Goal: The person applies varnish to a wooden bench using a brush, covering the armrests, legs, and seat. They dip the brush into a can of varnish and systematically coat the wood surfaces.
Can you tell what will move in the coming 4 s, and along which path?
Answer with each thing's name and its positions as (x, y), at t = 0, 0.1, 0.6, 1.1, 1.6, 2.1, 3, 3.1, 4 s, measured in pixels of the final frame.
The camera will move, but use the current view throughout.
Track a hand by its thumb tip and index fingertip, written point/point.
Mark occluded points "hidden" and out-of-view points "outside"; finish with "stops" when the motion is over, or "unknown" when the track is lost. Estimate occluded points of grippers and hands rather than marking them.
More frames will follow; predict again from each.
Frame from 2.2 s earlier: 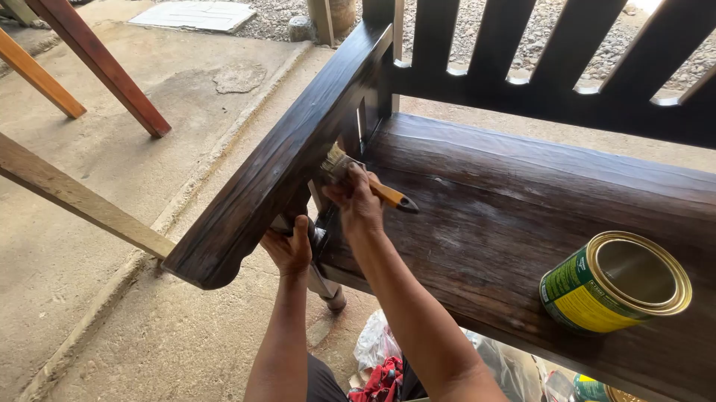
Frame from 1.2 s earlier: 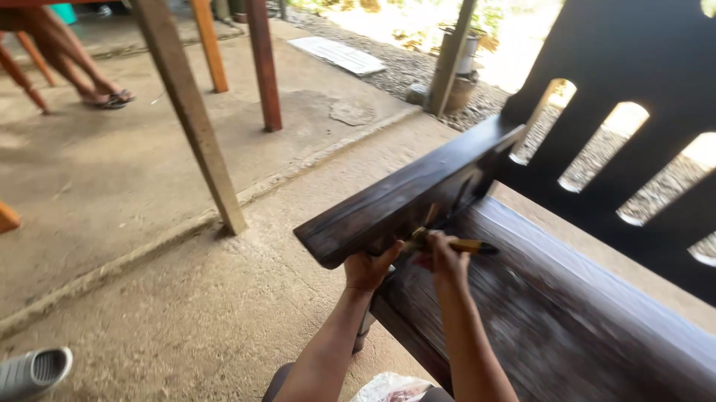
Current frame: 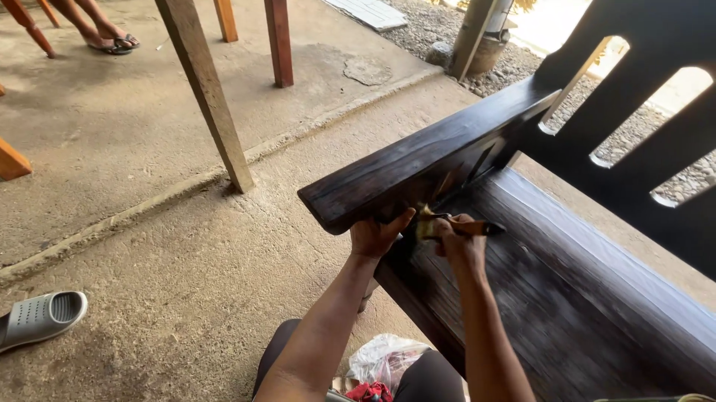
paintbrush with yellow handle: (454, 227) (484, 224) (463, 229) (458, 226) (493, 225) (473, 212) (492, 195) (506, 187) (522, 207)
right hand: (444, 217)/(445, 222) (468, 211)/(466, 217) (449, 222)/(450, 225) (440, 222)/(443, 226) (483, 207)/(487, 211) (457, 202)/(457, 206) (478, 192)/(480, 196) (492, 185)/(493, 192) (501, 199)/(503, 200)

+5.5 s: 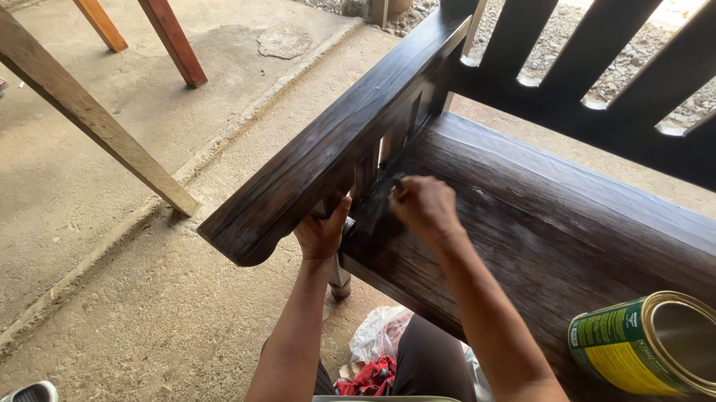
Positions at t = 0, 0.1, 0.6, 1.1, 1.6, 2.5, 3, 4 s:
paintbrush with yellow handle: (401, 188) (418, 170) (397, 165) (442, 124) (473, 106) (413, 205) (383, 244) (553, 358)
left hand: (350, 198)/(324, 182) (351, 197)/(324, 181) (351, 197)/(326, 179) (351, 195)/(330, 180) (351, 201)/(360, 194) (376, 204)/(359, 182) (364, 195)/(352, 179) (352, 183)/(336, 161)
right hand: (391, 199)/(398, 193) (402, 182)/(412, 178) (383, 172)/(392, 170) (425, 126)/(432, 127) (456, 103)/(460, 107) (388, 204)/(392, 209) (361, 239)/(370, 241) (525, 333)/(528, 347)

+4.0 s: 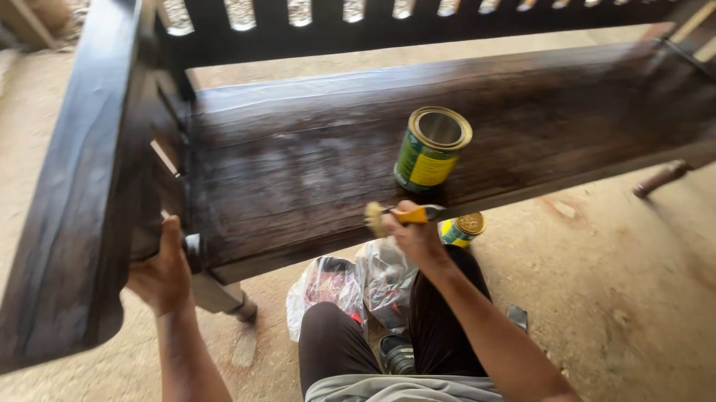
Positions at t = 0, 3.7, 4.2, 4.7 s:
paintbrush with yellow handle: (404, 217) hidden outside outside
open green and yellow varnish can: (432, 150) hidden outside outside

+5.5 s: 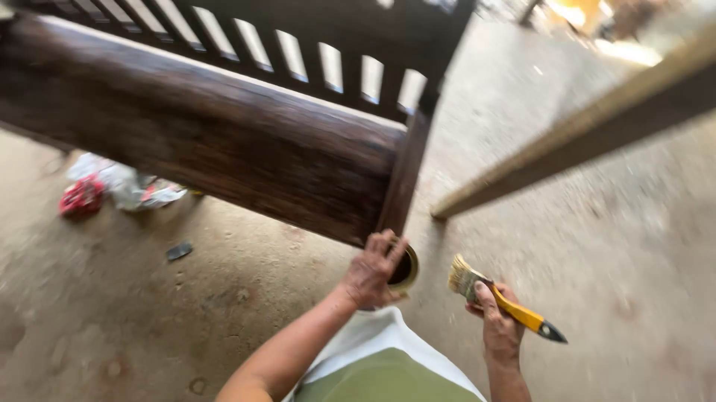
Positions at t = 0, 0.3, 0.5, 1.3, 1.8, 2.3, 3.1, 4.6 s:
paintbrush with yellow handle: (503, 301) (470, 262) (454, 256) (435, 264) (421, 273) (424, 259) (469, 159) (428, 153)
open green and yellow varnish can: (399, 268) (398, 275) (391, 273) (395, 278) (397, 278) (400, 281) (372, 264) (379, 272)
left hand: (402, 295)/(401, 234) (408, 302)/(390, 249) (411, 300)/(362, 253) (413, 293)/(366, 262) (416, 296)/(372, 258) (418, 301)/(383, 259) (399, 282)/(342, 256) (403, 295)/(354, 252)
right hand: (483, 284)/(481, 285) (456, 251)/(452, 252) (436, 243)/(432, 248) (417, 271)/(423, 265) (408, 279)/(409, 268) (414, 269)/(424, 270) (449, 166)/(448, 170) (422, 149)/(425, 146)

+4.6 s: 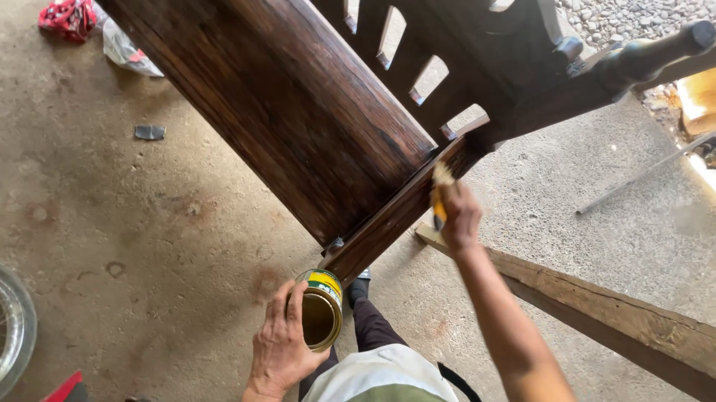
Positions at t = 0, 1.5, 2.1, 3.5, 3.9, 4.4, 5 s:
paintbrush with yellow handle: (440, 199) (345, 295) (377, 256) (458, 196) (405, 236) (443, 176) (430, 147)
open green and yellow varnish can: (317, 309) outside outside (251, 376) (249, 362) (252, 359) (260, 354)
left hand: (328, 344)/(301, 276) outside outside (270, 393)/(215, 367) (268, 378)/(213, 358) (271, 369)/(219, 354) (282, 359)/(226, 360)
right hand: (435, 191)/(441, 190) (325, 295)/(331, 290) (365, 253)/(368, 258) (438, 196)/(440, 194) (403, 227)/(405, 227) (425, 184)/(430, 180) (440, 157)/(444, 145)

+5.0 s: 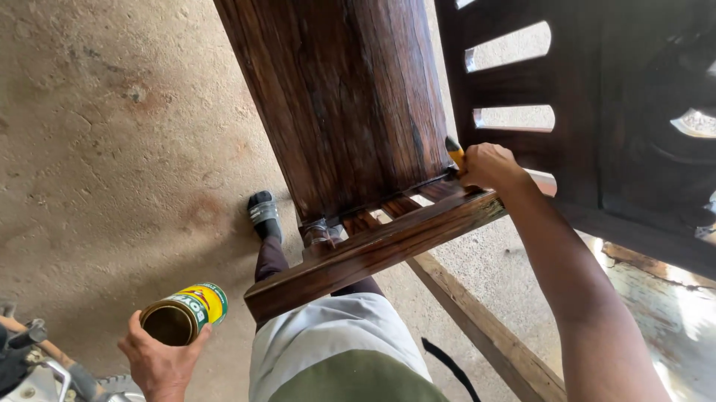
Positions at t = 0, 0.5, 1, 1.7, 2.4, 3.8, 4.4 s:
paintbrush with yellow handle: (460, 162) (453, 166) (429, 182) (420, 187) (268, 228) (306, 215) (465, 162)
open green and yellow varnish can: (183, 316) (186, 317) (175, 324) (168, 326) (164, 344) (111, 353) (135, 326)
left hand: (208, 329)/(137, 311) (211, 330)/(139, 316) (201, 337)/(127, 323) (197, 337)/(118, 328) (195, 348)/(114, 354) (143, 358)/(55, 358) (166, 338)/(84, 330)
right hand: (465, 178)/(474, 167) (455, 185)/(467, 179) (429, 199)/(437, 193) (409, 201)/(416, 202) (261, 243)/(269, 241) (291, 226)/(301, 231) (459, 171)/(473, 171)

